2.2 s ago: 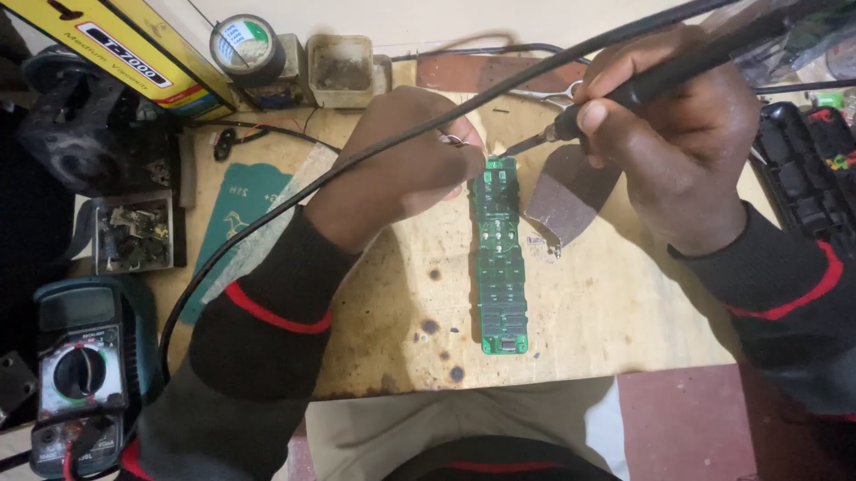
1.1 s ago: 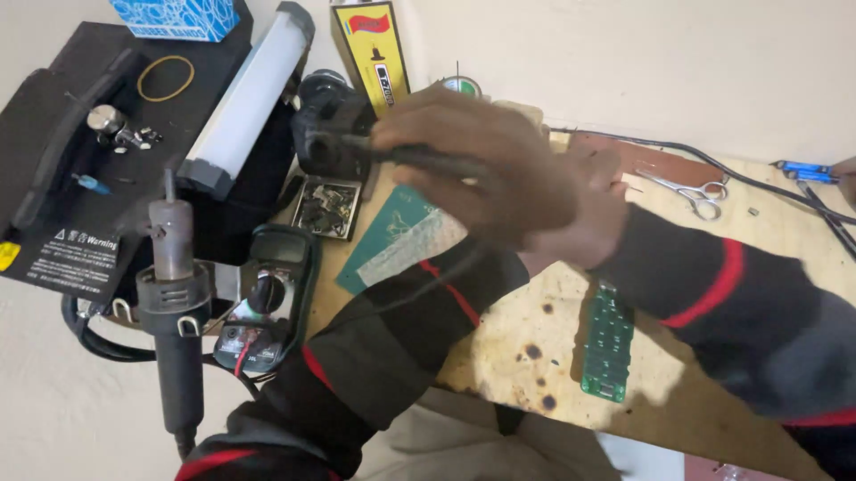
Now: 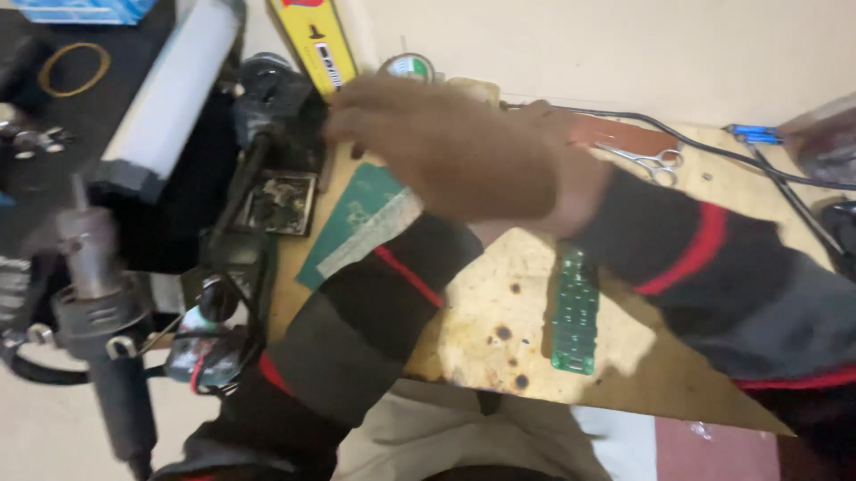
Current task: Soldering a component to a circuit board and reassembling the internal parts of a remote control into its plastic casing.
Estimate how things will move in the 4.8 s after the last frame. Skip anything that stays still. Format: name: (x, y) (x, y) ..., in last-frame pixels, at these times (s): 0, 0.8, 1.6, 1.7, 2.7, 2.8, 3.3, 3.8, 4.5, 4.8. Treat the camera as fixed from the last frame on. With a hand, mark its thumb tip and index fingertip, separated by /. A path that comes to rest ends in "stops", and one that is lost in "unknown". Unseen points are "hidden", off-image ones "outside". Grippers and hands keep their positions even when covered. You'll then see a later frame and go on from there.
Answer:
green and brown remote circuit board: (575, 301) (582, 281) (568, 295) (569, 296) (619, 163) (620, 166) (615, 172) (616, 143) (638, 135) (627, 131)
left hand: (581, 145)/(570, 147) (569, 157)/(537, 160) (584, 148)/(573, 163) (583, 149)/(575, 163) (657, 114)/(656, 117) (660, 116)/(659, 124) (659, 130)/(669, 116) (654, 130)/(675, 102) (660, 173)/(680, 96) (652, 163)/(672, 91)
right hand: (384, 140)/(320, 138) (607, 201)/(609, 201) (588, 233)/(604, 210) (584, 240)/(602, 216) (663, 98)/(682, 66) (663, 106)/(665, 69) (669, 122)/(675, 80) (663, 116)/(666, 95) (689, 93)/(674, 73) (707, 77)/(665, 73)

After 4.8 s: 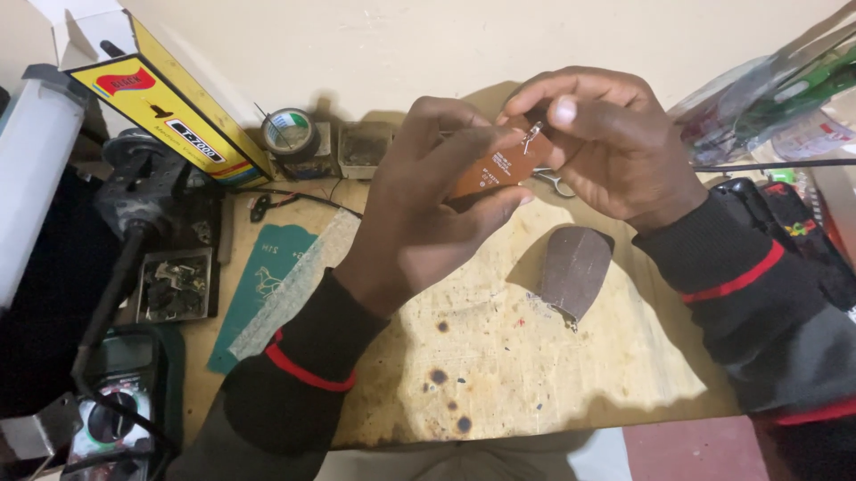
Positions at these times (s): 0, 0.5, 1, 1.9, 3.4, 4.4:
green and brown remote circuit board: (492, 171) (489, 171) (490, 170) (478, 205) (455, 193) (423, 165)
black remote back casing: (742, 207) (742, 207) (742, 207) (742, 207) (650, 187) (458, 282)
left hand: (526, 196)/(518, 132) (521, 190)/(512, 134) (518, 193)/(515, 132) (499, 159)/(514, 119) (465, 147)/(475, 123) (405, 110)/(431, 108)
right hand: (549, 113)/(515, 110) (536, 119)/(512, 110) (533, 119)/(511, 111) (706, 226)/(777, 228) (634, 141)/(637, 121) (514, 251)/(515, 185)

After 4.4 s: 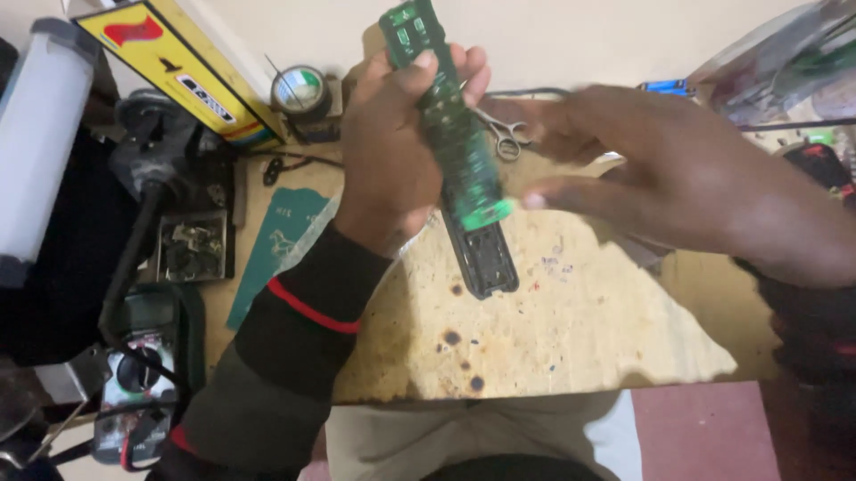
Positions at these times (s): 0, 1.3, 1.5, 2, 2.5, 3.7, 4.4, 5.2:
green and brown remote circuit board: (445, 118) (520, 96) (506, 96) (521, 64) (477, 116) (463, 115) (466, 119) (469, 123)
black remote back casing: (479, 240) (488, 157) (485, 117) (468, 121) (448, 116) (452, 125) (456, 128) (459, 129)
left hand: (428, 57)/(455, 56) (451, 94)/(453, 87) (442, 56)/(463, 40) (394, 19)/(451, 43) (336, 21)/(443, 20) (376, 26)/(466, 41) (395, 30)/(470, 35) (471, 96)/(468, 53)
right hand: (539, 208)/(540, 141) (525, 168)/(545, 127) (524, 160)/(540, 116) (529, 146)/(547, 105) (514, 169)/(508, 112) (488, 192)/(492, 128) (494, 182)/(502, 128) (485, 199)/(496, 131)

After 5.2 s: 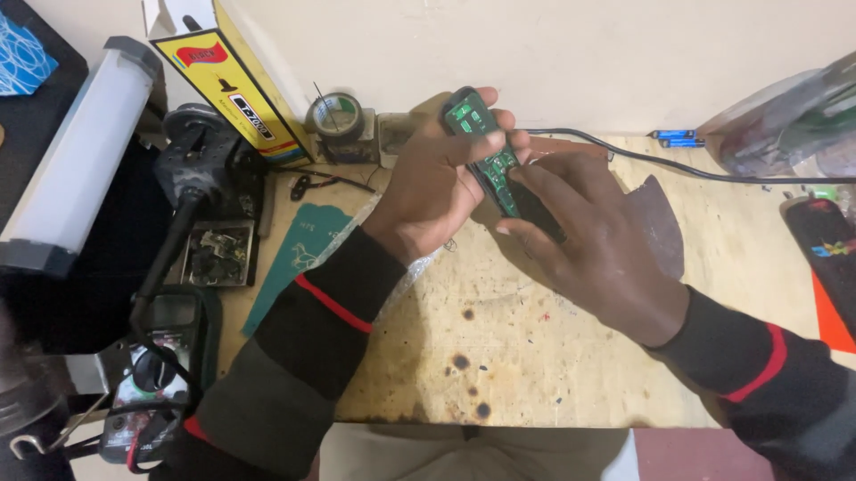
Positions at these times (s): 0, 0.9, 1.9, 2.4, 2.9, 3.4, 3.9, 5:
black remote back casing: (484, 166) (473, 152) (489, 119) (477, 120) (474, 121) (486, 115) (502, 132) (511, 127)
left hand: (497, 137)/(495, 97) (476, 121)/(464, 75) (505, 124)/(480, 78) (474, 157)/(476, 87) (466, 161)/(468, 92) (509, 168)/(529, 61) (535, 196)/(574, 91) (536, 195)/(574, 93)
right hand: (502, 231)/(517, 169) (527, 210)/(507, 183) (579, 187)/(547, 131) (553, 200)/(565, 127) (549, 188)/(548, 143) (554, 186)/(560, 144) (561, 190)/(563, 148) (558, 198)/(562, 161)

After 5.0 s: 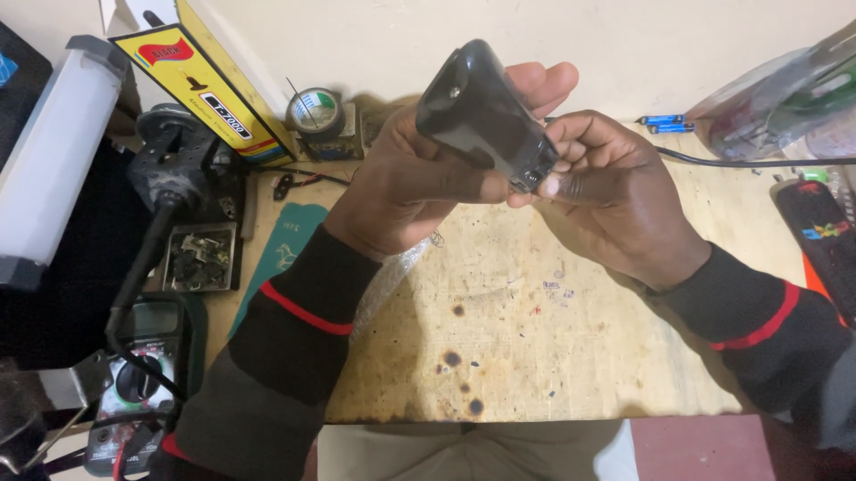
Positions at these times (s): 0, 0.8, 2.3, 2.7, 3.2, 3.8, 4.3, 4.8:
green and brown remote circuit board: hidden hidden hidden hidden (485, 138) (481, 134) (527, 84) (559, 84)
black remote back casing: (487, 118) (488, 92) (471, 116) (462, 131) (455, 134) (464, 133) (441, 118) (493, 209)
left hand: (513, 189)/(548, 80) (498, 156)/(533, 51) (468, 120)/(480, 71) (489, 127)/(464, 85) (478, 141)/(475, 74) (490, 136)/(484, 65) (464, 109)/(452, 42) (502, 184)/(506, 111)
right hand: (540, 189)/(543, 151) (536, 193)/(531, 152) (558, 191)/(527, 178) (529, 216)/(513, 193) (535, 204)/(521, 181) (526, 213)/(514, 170) (551, 188)/(542, 144) (583, 192)/(530, 145)

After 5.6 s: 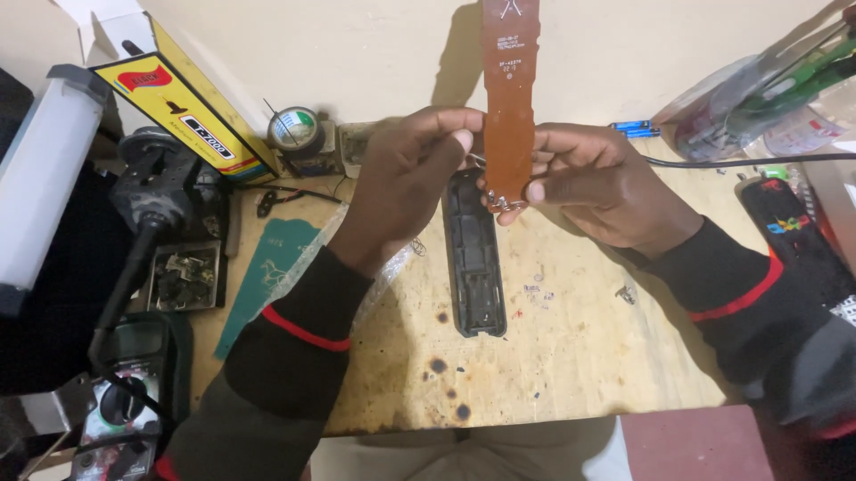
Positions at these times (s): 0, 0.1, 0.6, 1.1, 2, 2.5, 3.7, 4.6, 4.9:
green and brown remote circuit board: (510, 96) (509, 97) (505, 105) (496, 116) (502, 123) (522, 130) (509, 165) (520, 257) (520, 257)
black remote back casing: (473, 251) (473, 251) (473, 251) (473, 251) (473, 251) (473, 251) (463, 225) (466, 191) (506, 142)
left hand: (462, 134)/(491, 124) (466, 132)/(494, 126) (479, 138)/(493, 153) (470, 138)/(484, 143) (476, 138)/(493, 142) (468, 165)/(461, 157) (450, 141)/(454, 122) (437, 108)/(434, 91) (480, 131)/(492, 152)
right hand: (525, 196)/(486, 148) (526, 198)/(485, 146) (524, 198)/(483, 161) (523, 173)/(507, 162) (527, 196)/(522, 178) (535, 196)/(520, 160) (507, 196)/(500, 150) (486, 212)/(476, 204) (517, 166)/(514, 150)

